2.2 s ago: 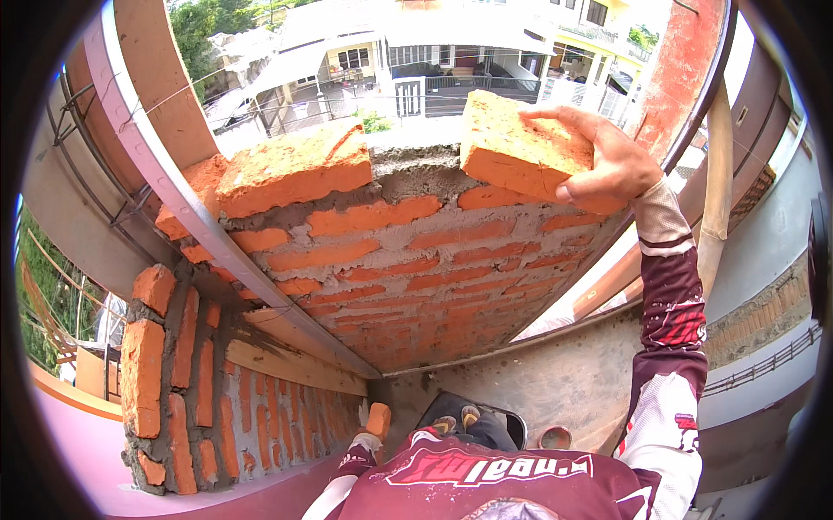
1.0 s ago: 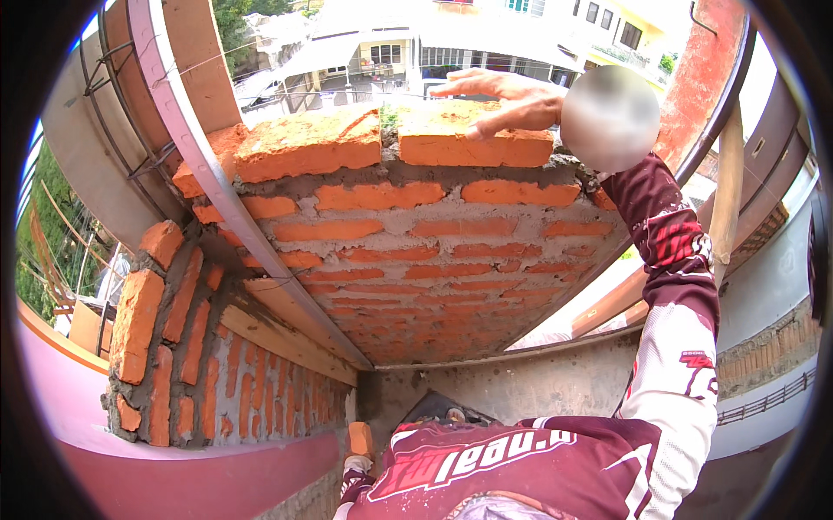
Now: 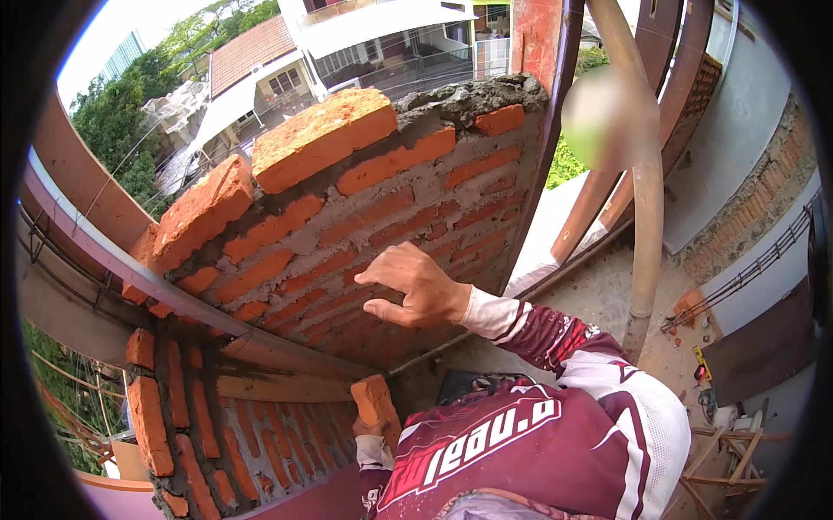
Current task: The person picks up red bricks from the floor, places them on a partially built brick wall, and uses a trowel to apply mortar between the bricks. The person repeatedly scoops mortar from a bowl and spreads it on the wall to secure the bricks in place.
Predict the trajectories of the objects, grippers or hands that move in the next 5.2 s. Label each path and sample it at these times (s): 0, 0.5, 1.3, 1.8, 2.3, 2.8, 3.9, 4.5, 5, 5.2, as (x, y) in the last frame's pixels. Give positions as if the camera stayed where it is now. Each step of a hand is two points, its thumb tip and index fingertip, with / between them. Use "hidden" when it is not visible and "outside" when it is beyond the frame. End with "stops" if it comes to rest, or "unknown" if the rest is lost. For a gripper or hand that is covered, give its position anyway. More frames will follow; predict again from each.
pitted red clay brick: (375, 406) (478, 277) (553, 72) (465, 76) (462, 80) (468, 81) (470, 81) (454, 85) (465, 83) (454, 90)
left hand: (387, 420)/(377, 411) (461, 294)/(460, 272) (527, 119)/(484, 35) (450, 82)/(441, 32) (441, 88)/(447, 54) (447, 85)/(452, 54) (448, 89)/(432, 56) (426, 89)/(394, 76) (438, 108)/(409, 91) (438, 111)/(412, 96)
right hand: (373, 303)/(365, 271) (498, 298)/(478, 271) (554, 95)/(525, 89) (553, 285)/(546, 276) (541, 329)/(540, 323) (521, 333)/(521, 327) (531, 331)/(531, 324) (462, 39)/(458, 40) (419, 47)/(428, 50) (402, 59)/(412, 72)

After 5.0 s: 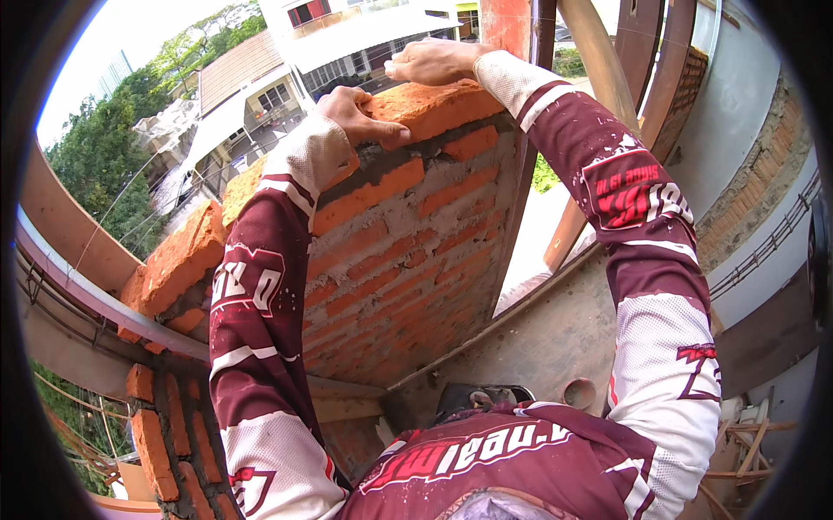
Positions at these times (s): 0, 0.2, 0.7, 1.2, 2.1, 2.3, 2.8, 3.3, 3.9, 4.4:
left hand: (404, 138)/(377, 119) (404, 142)/(379, 124) (406, 140)/(380, 123) (412, 141)/(382, 131) (410, 140)/(373, 139) (409, 136)/(373, 139) (411, 137)/(375, 133) (286, 195)/(245, 161) (292, 200)/(252, 163) (408, 404)/(391, 398)
right hand: (383, 73)/(395, 72) (366, 87)/(380, 97) (353, 76)/(366, 82) (355, 47)/(362, 38) (364, 52)/(379, 54) (422, 39)/(434, 47) (422, 52)/(432, 53) (336, 120)/(338, 116) (272, 148)/(274, 116) (485, 397)/(488, 397)

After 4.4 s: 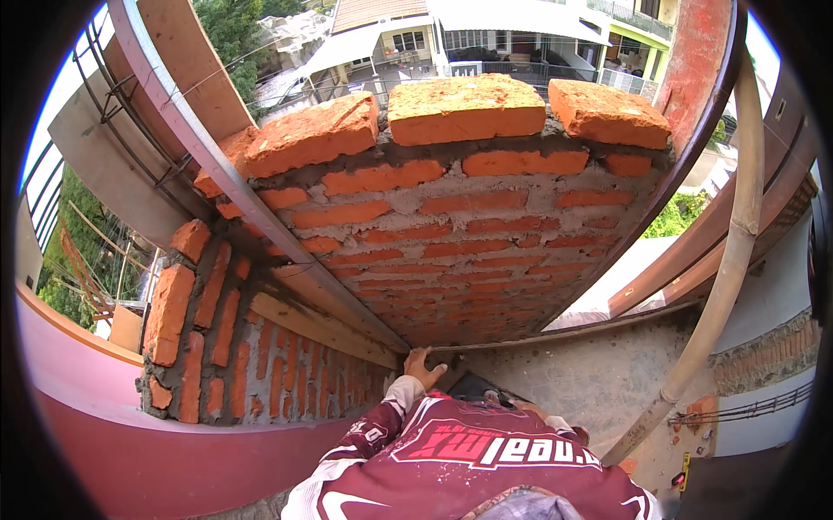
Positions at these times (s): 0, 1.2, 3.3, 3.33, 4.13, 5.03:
pitted red clay brick: (608, 114) (608, 114) (608, 114) (608, 114) (624, 119) (629, 120)
left hand: (442, 372)/(428, 359) (294, 120)/(278, 94) (274, 141)/(249, 112) (273, 142)/(250, 111) (625, 131)/(593, 92) (633, 123)/(596, 65)
right hand: (510, 398)/(510, 400) (505, 372)/(506, 373) (527, 403)/(534, 405) (527, 403)/(534, 406) (532, 414)/(535, 420) (526, 422)/(531, 421)

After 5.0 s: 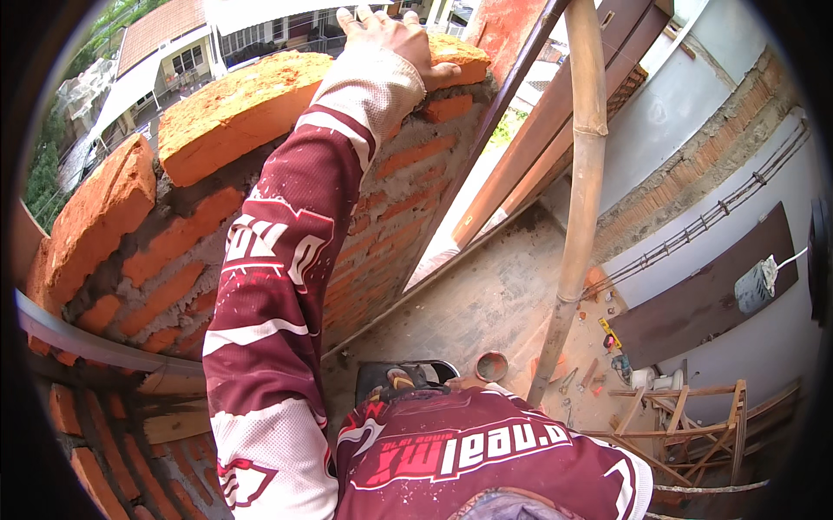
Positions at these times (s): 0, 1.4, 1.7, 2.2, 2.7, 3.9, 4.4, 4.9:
pitted red clay brick: (442, 62) (413, 63) stops
left hand: (448, 64)/(398, 14) (364, 367)/(359, 378) (370, 348)/(364, 343) (407, 72)/(356, 33) (396, 72)/(369, 45) (376, 91)/(361, 47) (412, 83)/(401, 13) (368, 409)/(354, 399)
right hand: (447, 382)/(449, 378) (440, 396)/(433, 407) (446, 395)/(444, 406) (451, 374)/(452, 379) (449, 397)/(452, 398) (459, 396)/(464, 398) (457, 397)/(460, 400) (464, 437)/(461, 447)

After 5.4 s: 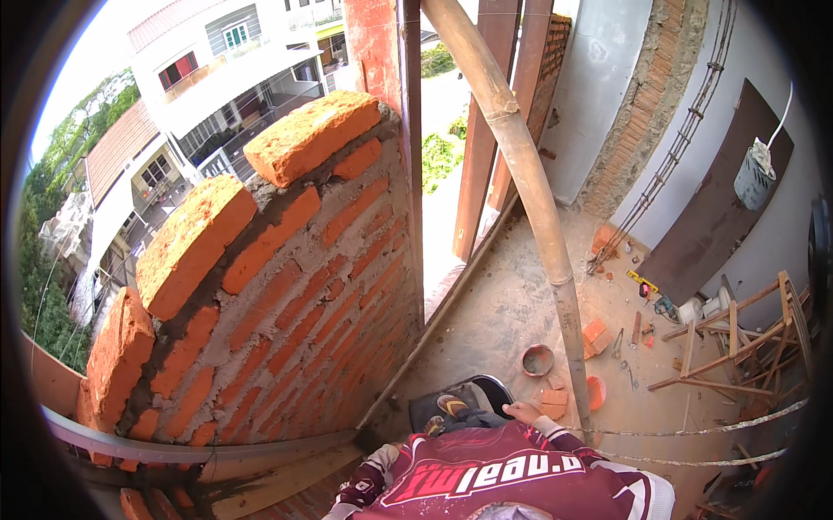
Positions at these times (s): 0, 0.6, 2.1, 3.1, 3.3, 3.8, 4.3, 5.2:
left hand: (413, 433)/(416, 442) (402, 432)/(397, 437) (377, 430)/(375, 435) (397, 440)/(392, 440) (402, 445)/(394, 447) (445, 397)/(443, 395) (457, 446)/(451, 436) (456, 446)/(455, 439)
right hand: (502, 409)/(506, 416) (496, 428)/(507, 433) (506, 441)/(507, 445) (486, 482)/(484, 484) (478, 470)/(484, 467) (502, 494)/(500, 499) (500, 491)/(498, 492) outside

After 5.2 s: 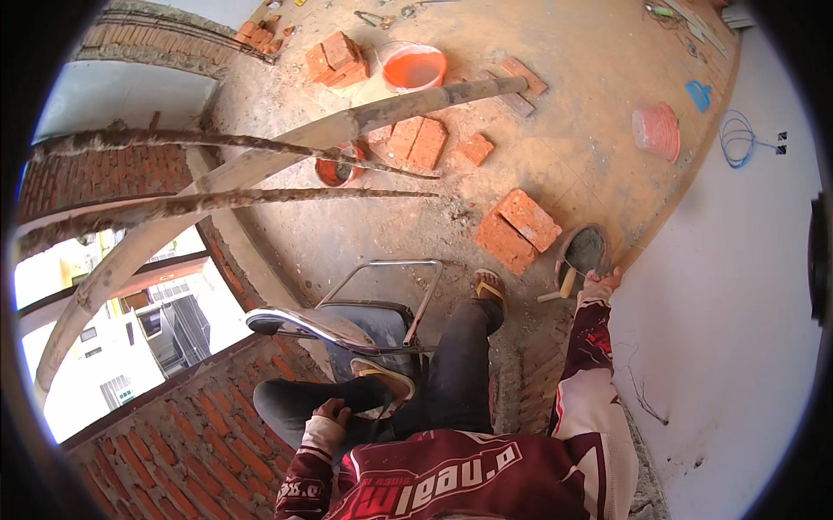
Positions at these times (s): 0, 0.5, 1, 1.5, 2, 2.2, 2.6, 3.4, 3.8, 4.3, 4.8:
dark bucket of mortar: (584, 257) (526, 344) (195, 452) (211, 391) (230, 335) (236, 336) (239, 331) (248, 315) (225, 338) (230, 332) (244, 350)
trowel with pale wooden handle: (569, 279) (548, 388) (259, 436) (271, 342) (262, 337) (251, 331) (181, 333) (195, 309) (227, 301) (203, 279) (243, 303)
left hand: (349, 407)/(343, 400) (417, 392)/(412, 376) (323, 409)/(288, 375) (241, 357)/(264, 352) (240, 346)/(258, 339) (248, 346)/(261, 342) (255, 342)/(264, 338) (246, 328)/(261, 315) (235, 341)/(248, 331) (244, 340)/(246, 325) (255, 348)/(254, 331)
right hand: (620, 269)/(611, 275) (592, 293)/(593, 318) (128, 379)/(145, 400) (155, 358)/(163, 365) (253, 377)/(259, 341) (240, 358)/(234, 330) (165, 354)/(157, 336) (173, 316)/(169, 305) (215, 317)/(218, 306) (187, 292)/(182, 275) (255, 310)/(251, 275)

